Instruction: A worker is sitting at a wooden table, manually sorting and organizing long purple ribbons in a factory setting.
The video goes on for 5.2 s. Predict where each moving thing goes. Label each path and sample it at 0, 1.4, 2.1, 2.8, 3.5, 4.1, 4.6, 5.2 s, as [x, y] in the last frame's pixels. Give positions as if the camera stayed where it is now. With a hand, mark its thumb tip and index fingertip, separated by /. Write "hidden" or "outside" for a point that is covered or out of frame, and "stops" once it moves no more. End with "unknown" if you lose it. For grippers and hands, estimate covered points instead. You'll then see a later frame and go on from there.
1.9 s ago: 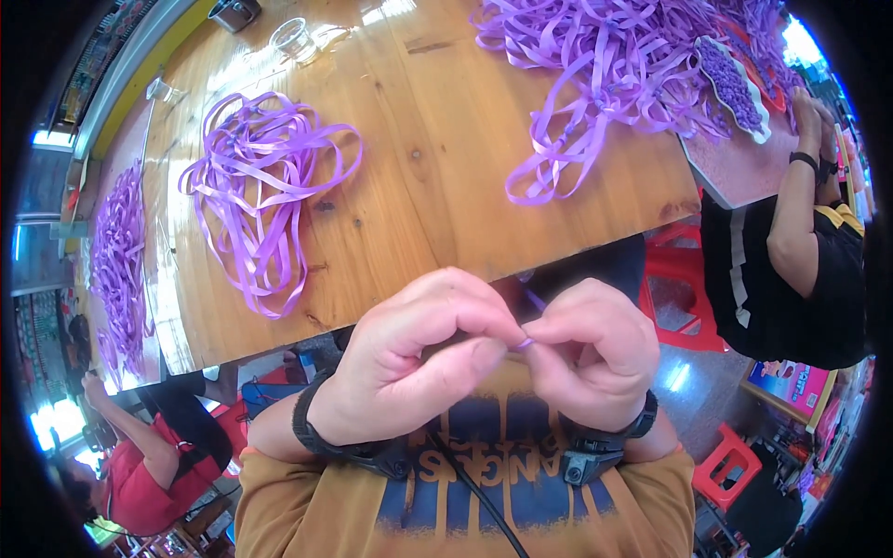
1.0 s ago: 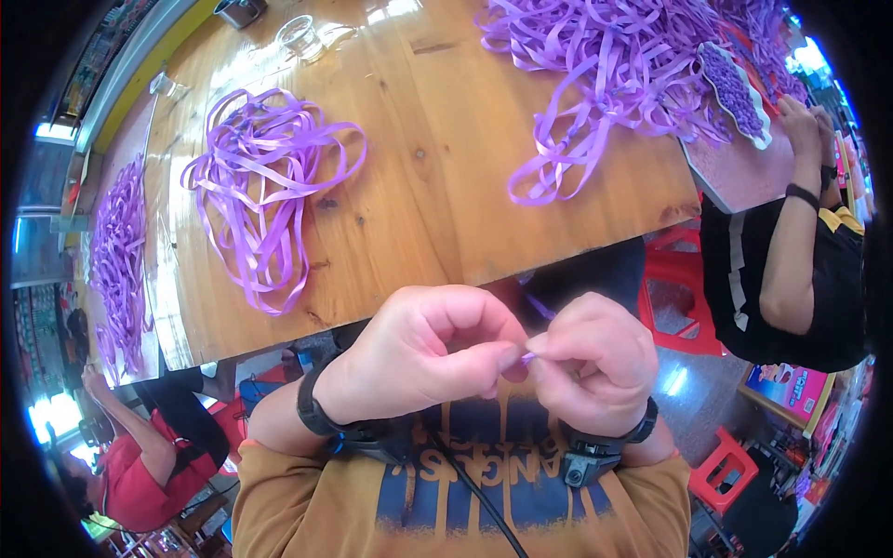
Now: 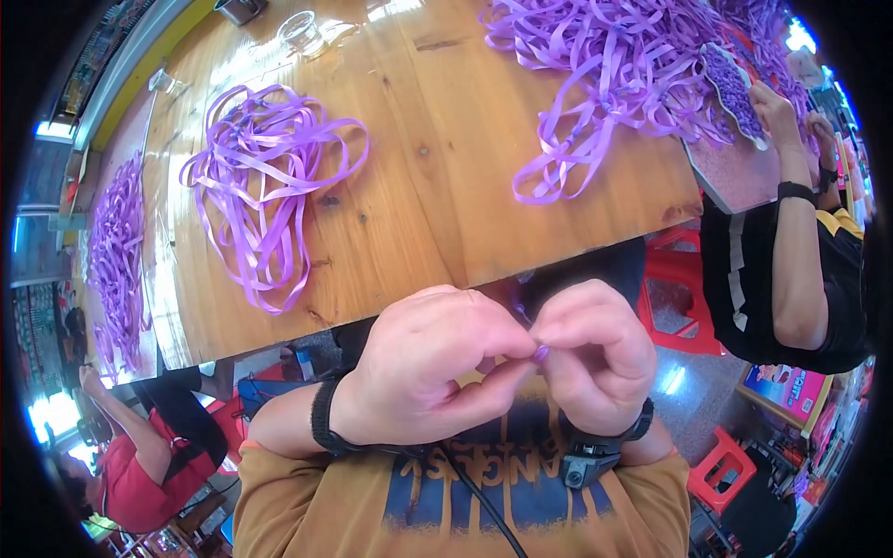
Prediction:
purple ribbon lanyard with small clasp ends: [540, 352] [539, 342] [530, 339] [533, 305] [530, 308] [514, 338] [507, 340] [530, 341]
left hand: [508, 361]/[521, 351] [511, 355]/[513, 340] [509, 354]/[507, 338] [507, 350]/[519, 350] [506, 353]/[523, 341] [487, 337]/[496, 329] [480, 335]/[492, 328] [481, 340]/[523, 294]
right hand: [537, 345]/[547, 332] [540, 343]/[550, 334] [535, 345]/[541, 335] [539, 343]/[542, 345] [533, 351]/[542, 345] [516, 347]/[526, 330] [517, 348]/[525, 334] [542, 346]/[552, 326]

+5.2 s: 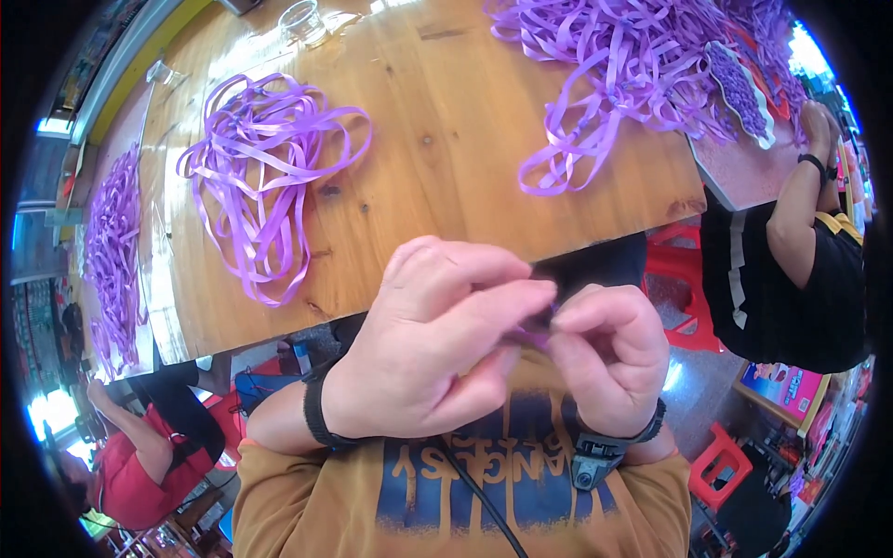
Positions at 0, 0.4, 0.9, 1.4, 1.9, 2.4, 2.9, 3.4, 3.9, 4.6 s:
purple ribbon lanyard with small clasp ends: [537, 336] [533, 369] [526, 348] [508, 356] [516, 363] [466, 322] [542, 335] [468, 236] [386, 290] [412, 285]
left hand: [487, 334]/[531, 288] [468, 363]/[494, 362] [482, 353]/[515, 314] [465, 354]/[480, 345] [464, 372]/[492, 359] [194, 301]/[246, 298] [446, 343]/[485, 268] [529, 366]/[553, 333] [130, 275]/[138, 271] [133, 282]/[130, 241]
right hand: [548, 341]/[559, 320] [549, 369]/[559, 347] [545, 360]/[555, 347] [520, 374]/[527, 365] [527, 378]/[533, 372] [591, 349]/[586, 329] [575, 351]/[557, 333] [558, 371]/[543, 360] [763, 302]/[743, 313] [778, 261]/[769, 276]

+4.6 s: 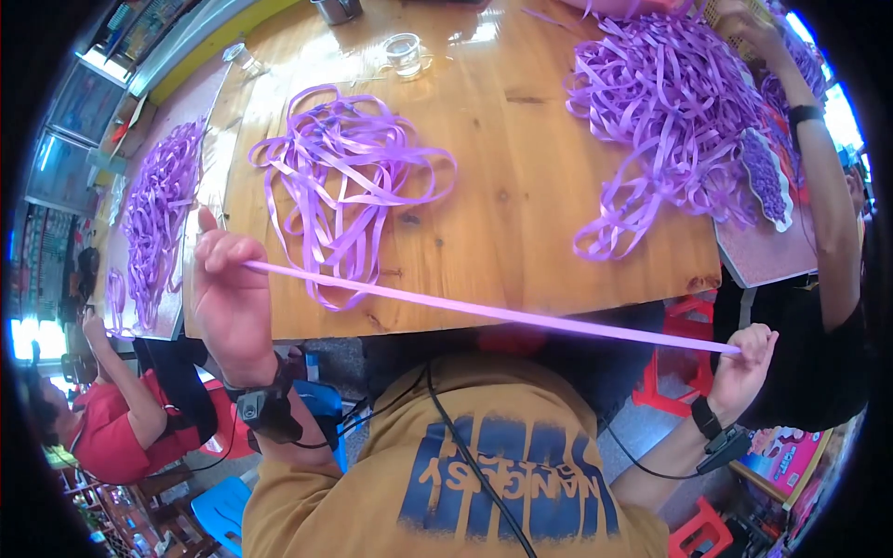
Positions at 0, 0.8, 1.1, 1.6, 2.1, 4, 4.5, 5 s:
purple ribbon lanyard with small clasp ends: [488, 312] [599, 363] [613, 369] [603, 365] [597, 368] [590, 378] [586, 360] [554, 330]
left hand: [198, 246]/[205, 206] [555, 360]/[573, 340] [592, 371]/[616, 353] [588, 361]/[608, 348] [578, 383]/[599, 362] [569, 385]/[583, 371] [550, 365]/[555, 360] [227, 248]/[231, 234]
right hand: [778, 334]/[768, 346] [651, 382]/[642, 367] [632, 378]/[621, 368] [615, 372]/[606, 371] [596, 386]/[600, 379] [588, 391]/[589, 383] [616, 388]/[597, 390] [784, 365]/[783, 363]

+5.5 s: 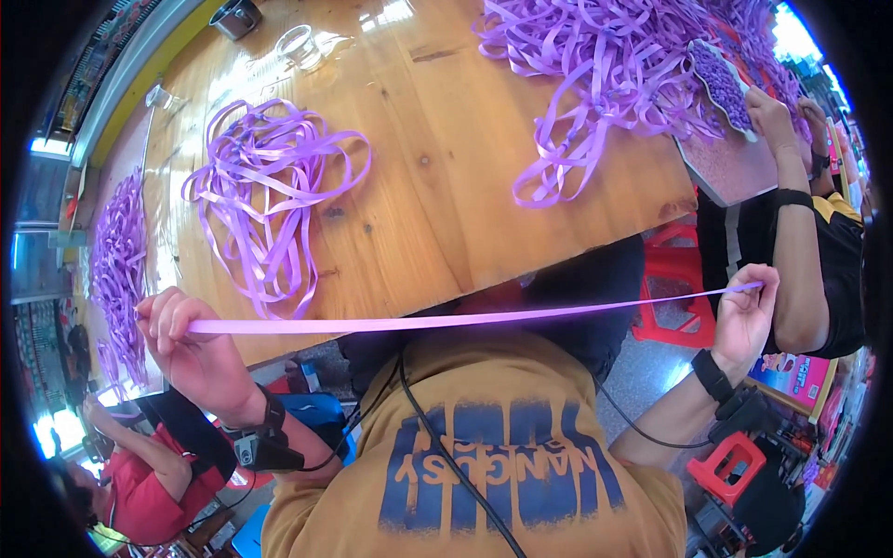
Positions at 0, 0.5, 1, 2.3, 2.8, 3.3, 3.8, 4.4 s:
purple ribbon lanyard with small clasp ends: [474, 318] [474, 312] [551, 378] [522, 323] [522, 328] [528, 360] [500, 327] [499, 325]
left hand: [140, 324]/[140, 317] [156, 324]/[160, 317] [520, 379]/[535, 365] [510, 377]/[519, 362] [514, 374]/[529, 363] [522, 373]/[524, 360] [516, 362]/[511, 351] [511, 371]/[509, 356]
right hand: [776, 276]/[772, 271] [795, 302]/[772, 310] [565, 406]/[559, 389] [524, 392]/[538, 371] [525, 386]/[548, 372] [534, 355]/[532, 367] [515, 345]/[520, 356] [530, 343]/[516, 370]

